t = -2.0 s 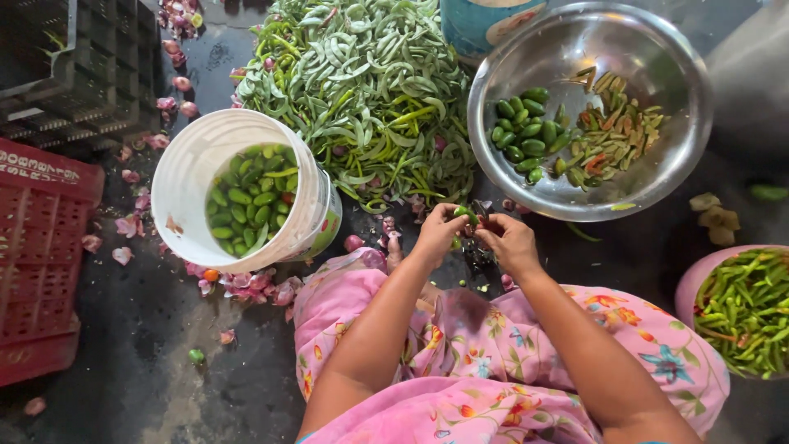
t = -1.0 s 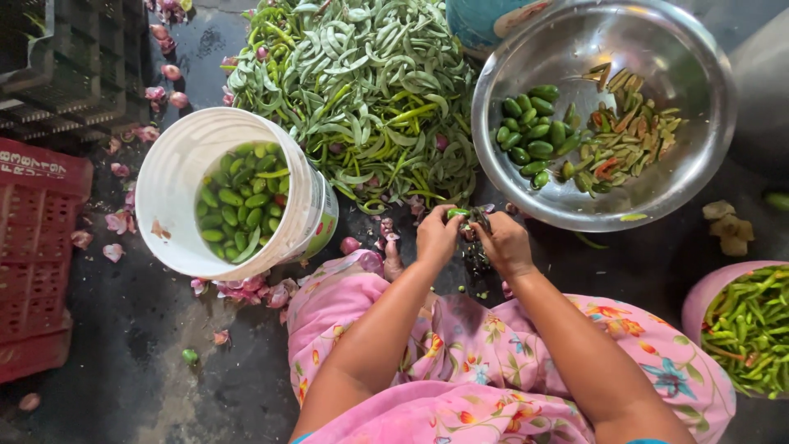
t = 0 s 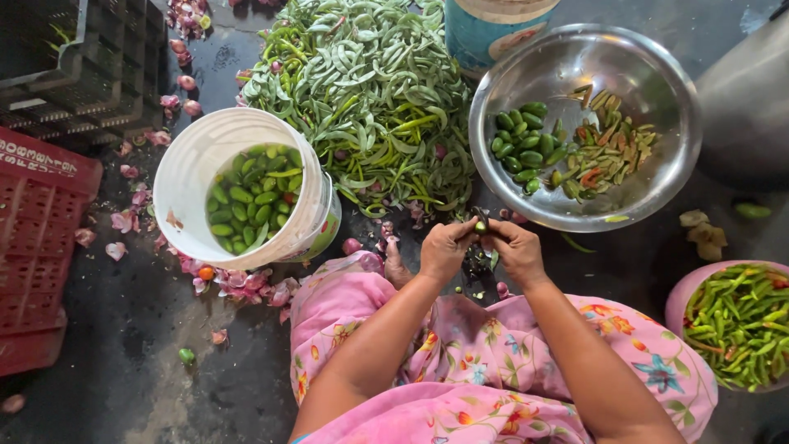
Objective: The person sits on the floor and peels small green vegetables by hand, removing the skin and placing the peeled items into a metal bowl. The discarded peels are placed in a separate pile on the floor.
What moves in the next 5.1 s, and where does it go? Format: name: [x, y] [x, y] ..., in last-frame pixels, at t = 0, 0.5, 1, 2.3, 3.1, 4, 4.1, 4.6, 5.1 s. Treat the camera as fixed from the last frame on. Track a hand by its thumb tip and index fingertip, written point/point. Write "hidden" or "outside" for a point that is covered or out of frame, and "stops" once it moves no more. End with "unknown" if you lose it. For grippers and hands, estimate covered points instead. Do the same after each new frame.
right hand: [487, 236]/[481, 222] [483, 234]/[477, 225] [477, 224]/[470, 222] [483, 235]/[481, 226] [484, 234]/[478, 227] [484, 234]/[485, 224] [486, 232]/[485, 223] [497, 225]/[497, 214] [487, 225]/[485, 221]

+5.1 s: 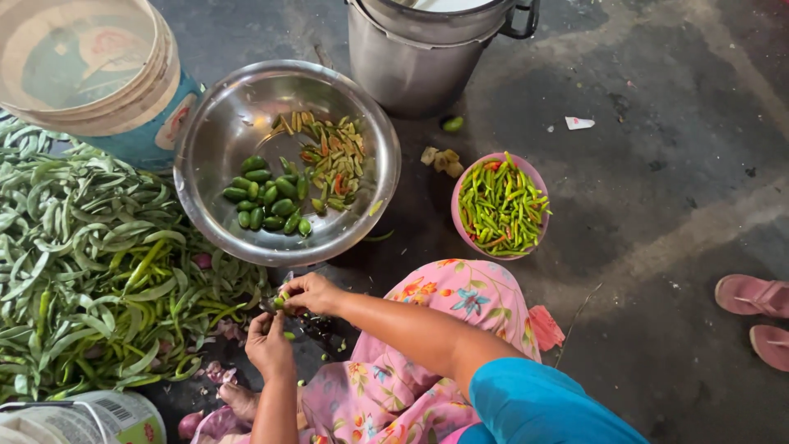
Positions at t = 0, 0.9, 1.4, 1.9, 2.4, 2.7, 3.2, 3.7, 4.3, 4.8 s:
small green ivy gourd: [280, 301] [295, 296] [287, 310] [265, 313] [261, 315] [269, 313] [269, 309] [268, 313] [266, 312] [273, 310]
left hand: [279, 311]/[276, 311] [288, 319]/[283, 309] [283, 325]/[285, 308] [255, 330]/[250, 320] [255, 326]/[253, 319] [260, 325]/[256, 320] [261, 321]/[257, 321] [254, 329]/[252, 322] [255, 327]/[253, 322] [265, 325]/[260, 324]
right hand: [285, 303]/[281, 301] [287, 312]/[287, 305] [293, 322]/[289, 305] [269, 319]/[264, 309] [275, 312]/[261, 310] [272, 314]/[267, 311] [272, 315]/[269, 313] [274, 315]/[265, 312] [269, 312]/[260, 311] [273, 314]/[270, 310]

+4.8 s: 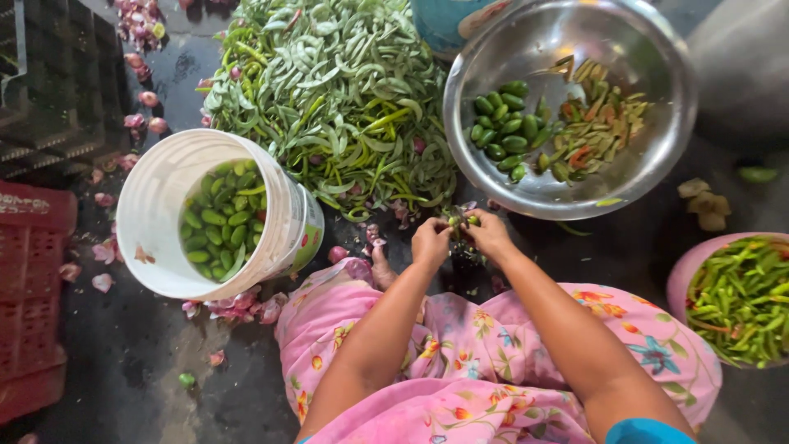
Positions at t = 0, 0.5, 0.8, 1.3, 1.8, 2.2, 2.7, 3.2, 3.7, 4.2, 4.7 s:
small green ivy gourd: [464, 221] [478, 228] [570, 172] hidden hidden hidden hidden hidden hidden hidden hidden
small green ivy gourd: hidden hidden [442, 244] [456, 231] [459, 224] [453, 221] [465, 221] [473, 220] [465, 217] [481, 218] [466, 214]
left hand: [451, 227]/[447, 224] [463, 242]/[466, 238] [434, 236]/[444, 234] [457, 238]/[458, 223] [455, 234]/[456, 215] [451, 227]/[443, 213] [469, 222]/[462, 213] [471, 224]/[468, 210] [465, 220]/[462, 210] [476, 222]/[475, 209] [462, 224]/[460, 206]
right hand: [462, 224]/[460, 218] [465, 239]/[466, 231] [558, 190]/[588, 152] [470, 231]/[466, 227] [468, 229]/[465, 222] [461, 229]/[468, 225] [481, 230]/[478, 221] [481, 227]/[483, 213] [475, 226]/[481, 218] [482, 227]/[480, 216] [475, 221]/[468, 210]

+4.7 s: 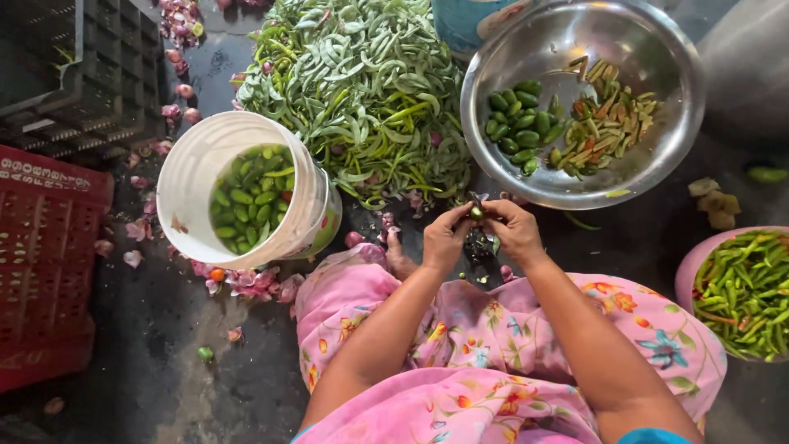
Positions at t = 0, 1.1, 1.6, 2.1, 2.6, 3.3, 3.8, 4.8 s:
small green ivy gourd: [476, 211] [469, 210] [474, 213] [488, 206] stops
left hand: [472, 220]/[470, 202] [464, 213]/[464, 206] [463, 210]/[467, 207] [480, 214]/[481, 205] [484, 212]/[483, 201] stops
right hand: [485, 218]/[479, 207] [479, 211]/[472, 206] [485, 215]/[477, 208] [494, 215]/[495, 201] [496, 216]/[498, 203] [502, 214]/[504, 205] [502, 217]/[504, 203] [502, 212]/[501, 199]

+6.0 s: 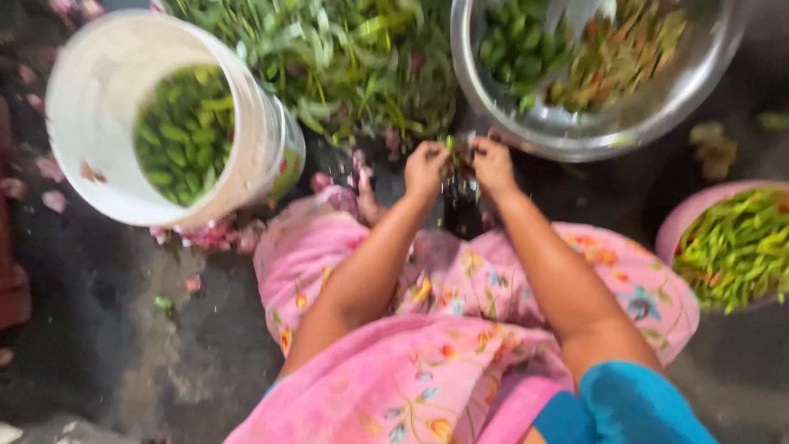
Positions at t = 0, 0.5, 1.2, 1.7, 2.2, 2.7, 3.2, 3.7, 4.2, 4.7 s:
small green ivy gourd: [450, 146] [453, 143] [447, 150] [459, 166] [463, 164] [464, 161] [464, 153] [467, 162] [459, 157] [458, 149]
left hand: [449, 147]/[447, 145] [450, 150]/[447, 147] [444, 153]/[441, 149] [454, 167]/[447, 160] [453, 171]/[453, 154] [459, 168]/[454, 154] [456, 159]/[455, 145] [452, 163]/[454, 152] [449, 160]/[450, 152] [446, 153]/[448, 147]
right hand: [462, 147]/[458, 142] [461, 148]/[458, 145] [458, 150]/[452, 147] [463, 151]/[459, 154] [458, 184]/[460, 165] [463, 172]/[466, 163] [467, 161]/[465, 148] [465, 164]/[461, 157] [464, 162]/[460, 157] [462, 157]/[463, 153]

